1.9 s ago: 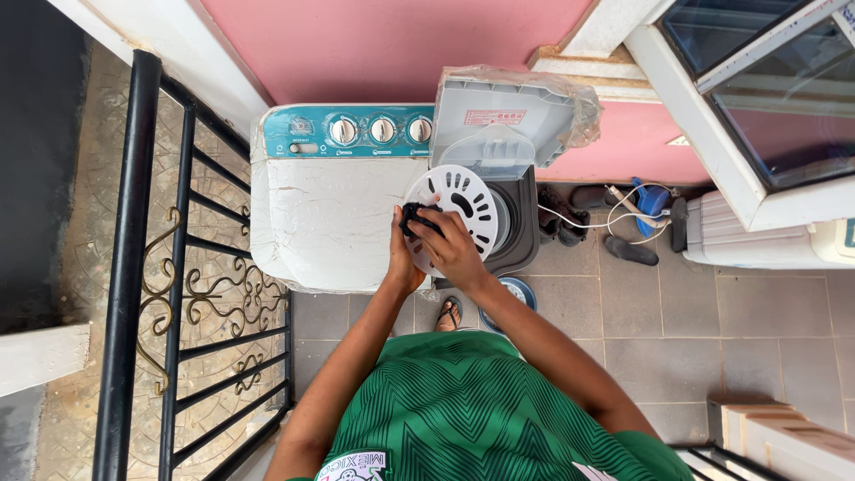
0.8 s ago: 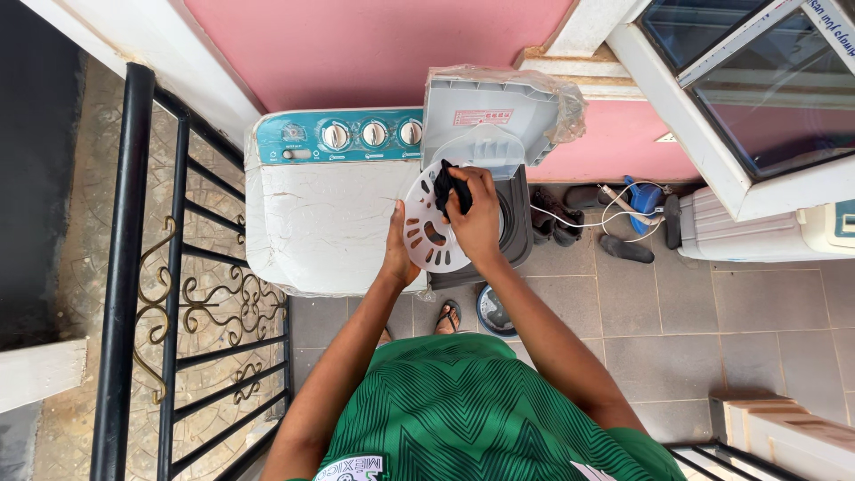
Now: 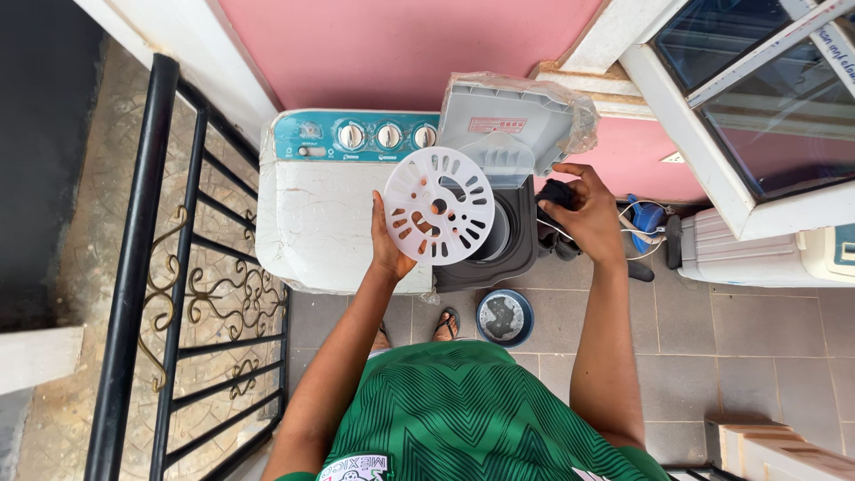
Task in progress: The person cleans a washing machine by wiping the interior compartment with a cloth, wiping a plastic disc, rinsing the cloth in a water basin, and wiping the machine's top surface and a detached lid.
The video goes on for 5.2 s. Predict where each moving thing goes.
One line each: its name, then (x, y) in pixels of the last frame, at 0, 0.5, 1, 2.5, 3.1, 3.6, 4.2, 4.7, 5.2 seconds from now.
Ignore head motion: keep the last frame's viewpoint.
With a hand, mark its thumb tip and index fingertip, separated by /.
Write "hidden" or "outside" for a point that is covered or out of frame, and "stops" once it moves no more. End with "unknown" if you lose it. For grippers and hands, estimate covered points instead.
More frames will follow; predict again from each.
white slotted plastic disc: (438, 206) (465, 225) (467, 208) (463, 215) (426, 197) (378, 217) (368, 220) stops
black cloth: (556, 198) (471, 203) (509, 192) (479, 170) (449, 229) (502, 220) (451, 242) (463, 250) (475, 256)
left hand: (372, 195)/(419, 186) (434, 203)/(459, 204) (424, 190)/(445, 195) (418, 194)/(436, 196) (372, 181)/(412, 176) (333, 224)/(357, 211) (378, 240)/(378, 226) (458, 247)/(459, 235) (466, 253)/(457, 250)
right hand: (545, 210)/(557, 173) (510, 217)/(493, 195) (521, 208)/(529, 182) (469, 175)/(489, 154) (453, 240)/(444, 230) (504, 224)/(506, 211) (456, 253)/(453, 240) (455, 260)/(448, 254) (489, 256)/(472, 254)

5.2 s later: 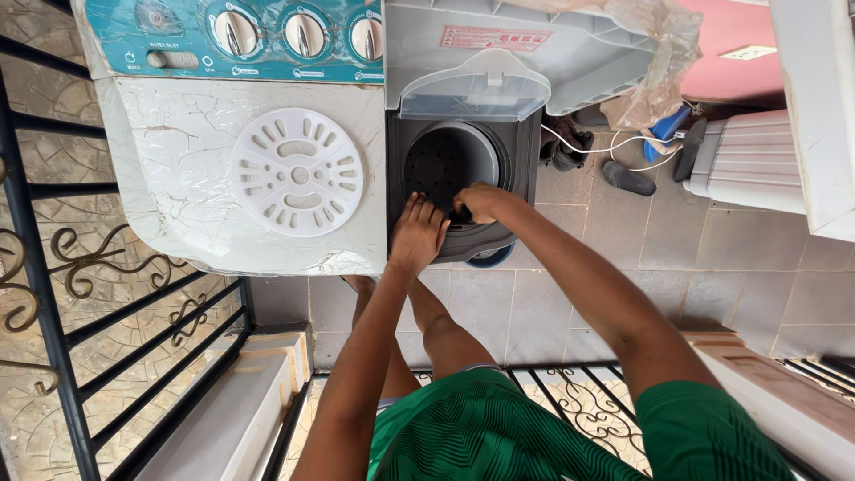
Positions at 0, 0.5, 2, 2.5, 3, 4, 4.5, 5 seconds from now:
black cloth: (460, 211) (446, 136) (450, 204) (420, 176) (415, 176) (534, 204) (548, 212) (511, 202)
left hand: (447, 218)/(435, 212) (439, 217)/(430, 208) (436, 224)/(433, 209) (440, 226)/(437, 209) (436, 225)/(433, 214) (440, 219)/(442, 212) (536, 269)/(551, 262) (527, 243)/(535, 238)
right hand: (478, 213)/(456, 206) (434, 139)/(445, 121) (465, 207)/(445, 201) (427, 193)/(415, 172) (426, 190)/(416, 171) (557, 223)/(553, 203) (561, 227)/(561, 220) (512, 220)/(518, 214)

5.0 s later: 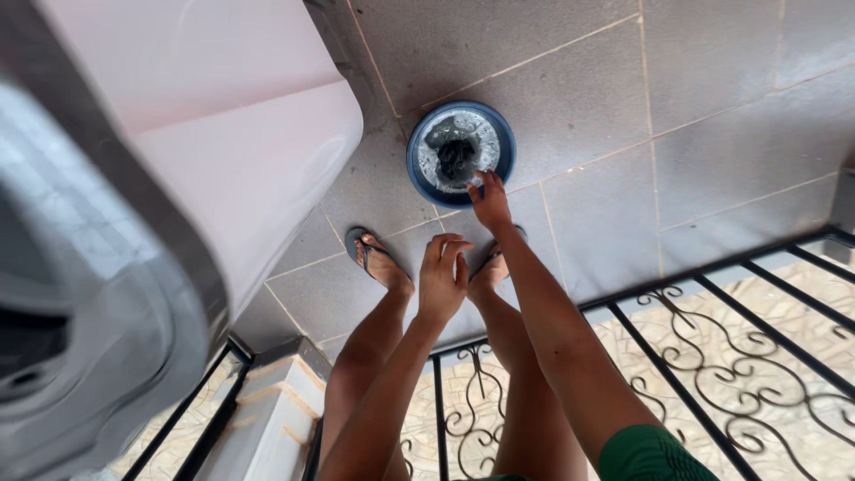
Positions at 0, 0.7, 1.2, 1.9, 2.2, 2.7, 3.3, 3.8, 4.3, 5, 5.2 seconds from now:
black cloth: (457, 158) (479, 181) (479, 172) (494, 191) (492, 192) (485, 190) (464, 216) (406, 303) outside (98, 282) (84, 313)
left hand: (459, 258)/(467, 244) (471, 225)/(472, 210) (483, 227)/(486, 218) (483, 227)/(488, 219) (480, 229)/(486, 221) (478, 234)/(485, 224) (454, 237)/(458, 228) (381, 471)/(393, 463) outside outside outside
right hand: (471, 185)/(478, 169) (468, 192)/(463, 155) (467, 181)/(459, 168) (499, 179)/(499, 175) (509, 170)/(486, 169) (476, 187)/(469, 178) (469, 183)/(459, 199) (421, 317)/(412, 270) outside (65, 307)/(95, 262) (74, 330)/(74, 293)

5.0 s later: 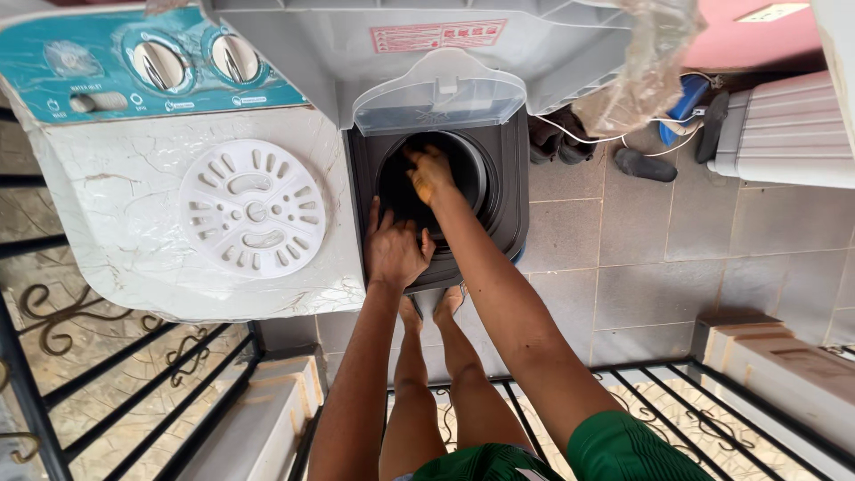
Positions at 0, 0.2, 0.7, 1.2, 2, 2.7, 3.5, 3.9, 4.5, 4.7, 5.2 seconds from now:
black cloth: (415, 156) (401, 168) (450, 215) (435, 212) hidden hidden hidden hidden hidden hidden hidden
right hand: (406, 160)/(413, 146) (401, 174)/(400, 156) (469, 211)/(456, 210) (442, 215)/(436, 215) (444, 215)/(428, 203) (427, 147)/(428, 131) (427, 148)/(426, 141) (423, 156)/(422, 153) (467, 205)/(462, 201) (447, 214)/(439, 213) (439, 146)/(439, 137)

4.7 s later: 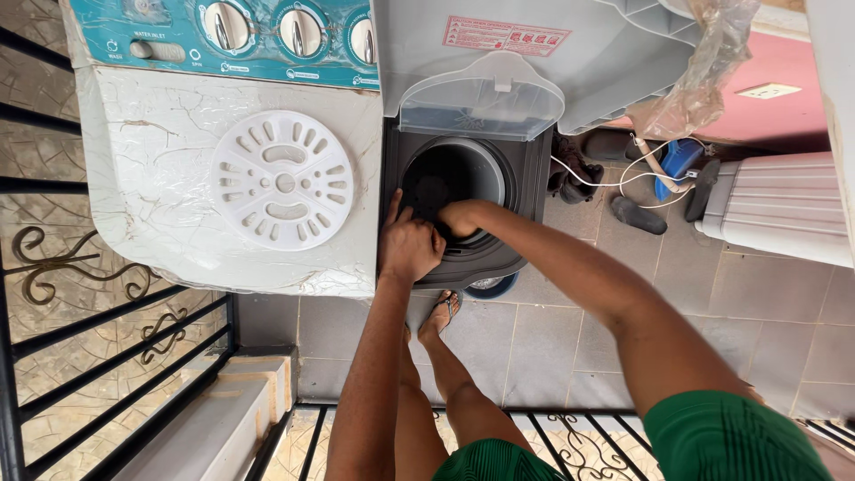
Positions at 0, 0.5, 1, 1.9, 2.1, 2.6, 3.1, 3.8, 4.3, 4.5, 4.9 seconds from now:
white slotted plastic disc: (283, 182) (283, 182) (283, 182) (283, 182) (283, 182) (283, 182) (283, 182) (283, 182) (283, 182) (285, 186) (341, 205)
black cloth: hidden hidden hidden hidden hidden hidden hidden (519, 303) (522, 302) (469, 296) (300, 273)
left hand: (438, 232)/(422, 242) (432, 237)/(421, 242) (435, 236)/(421, 247) (433, 236)/(417, 251) (433, 236)/(417, 250) (433, 240)/(420, 248) (435, 237)/(416, 247) (356, 335)/(350, 316) (251, 226)/(222, 231) (259, 226)/(247, 230) (291, 261)/(274, 234)
right hand: (456, 233)/(448, 231) (454, 168)/(454, 160) (433, 211)/(422, 202) (486, 211)/(474, 190) (458, 221)/(454, 201) (484, 175)/(486, 176) (448, 227)/(446, 225) (550, 304)/(537, 295) (570, 288)/(539, 276) (513, 290)/(482, 273) (302, 301)/(289, 267)

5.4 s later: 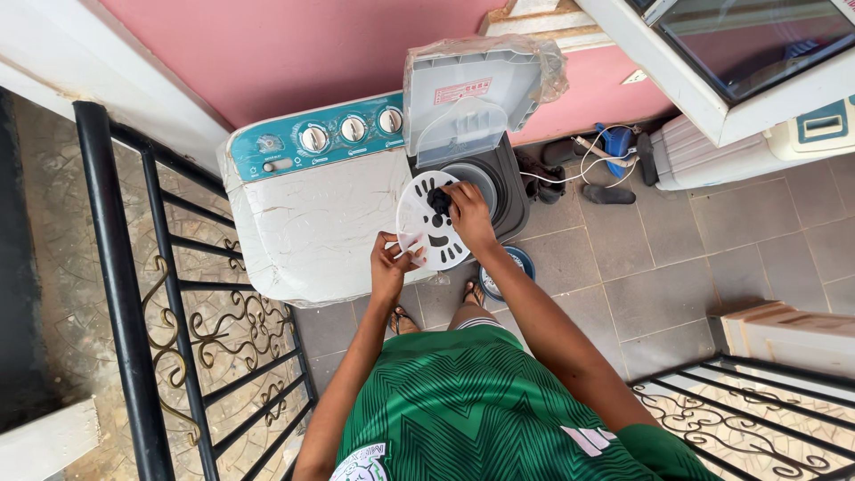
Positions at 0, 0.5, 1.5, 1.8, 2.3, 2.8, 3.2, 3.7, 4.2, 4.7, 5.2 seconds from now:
white slotted plastic disc: (436, 220) (425, 191) (474, 169) (477, 171) (465, 178) hidden hidden hidden hidden hidden hidden
black cloth: (440, 200) (449, 234) (558, 192) (557, 195) (554, 203) (552, 202) (551, 189) (554, 200) (558, 204) (551, 206) (563, 197)
clear plastic inner lid: (461, 132) (461, 132) (461, 132) (461, 132) (461, 132) (461, 132) (478, 116) (471, 165) (457, 181) (467, 182) (467, 182)
left hand: (410, 254)/(402, 240) (406, 234)/(392, 224) (457, 201)/(460, 190) (455, 197)/(461, 180) (468, 187)/(471, 175) (474, 193)/(472, 180) (463, 123)/(455, 91) (483, 192)/(469, 177) (463, 229)/(470, 217) (472, 201)/(464, 195) (396, 87)/(384, 69)
right hand: (453, 203)/(443, 187) (453, 240)/(455, 222) (560, 192)/(569, 188) (560, 195)/(568, 192) (557, 204)/(563, 199) (554, 202)/(562, 197) (556, 186)/(559, 183) (559, 195)/(562, 193) (565, 200)/(568, 198) (560, 201)/(563, 199) (575, 191)/(575, 188)

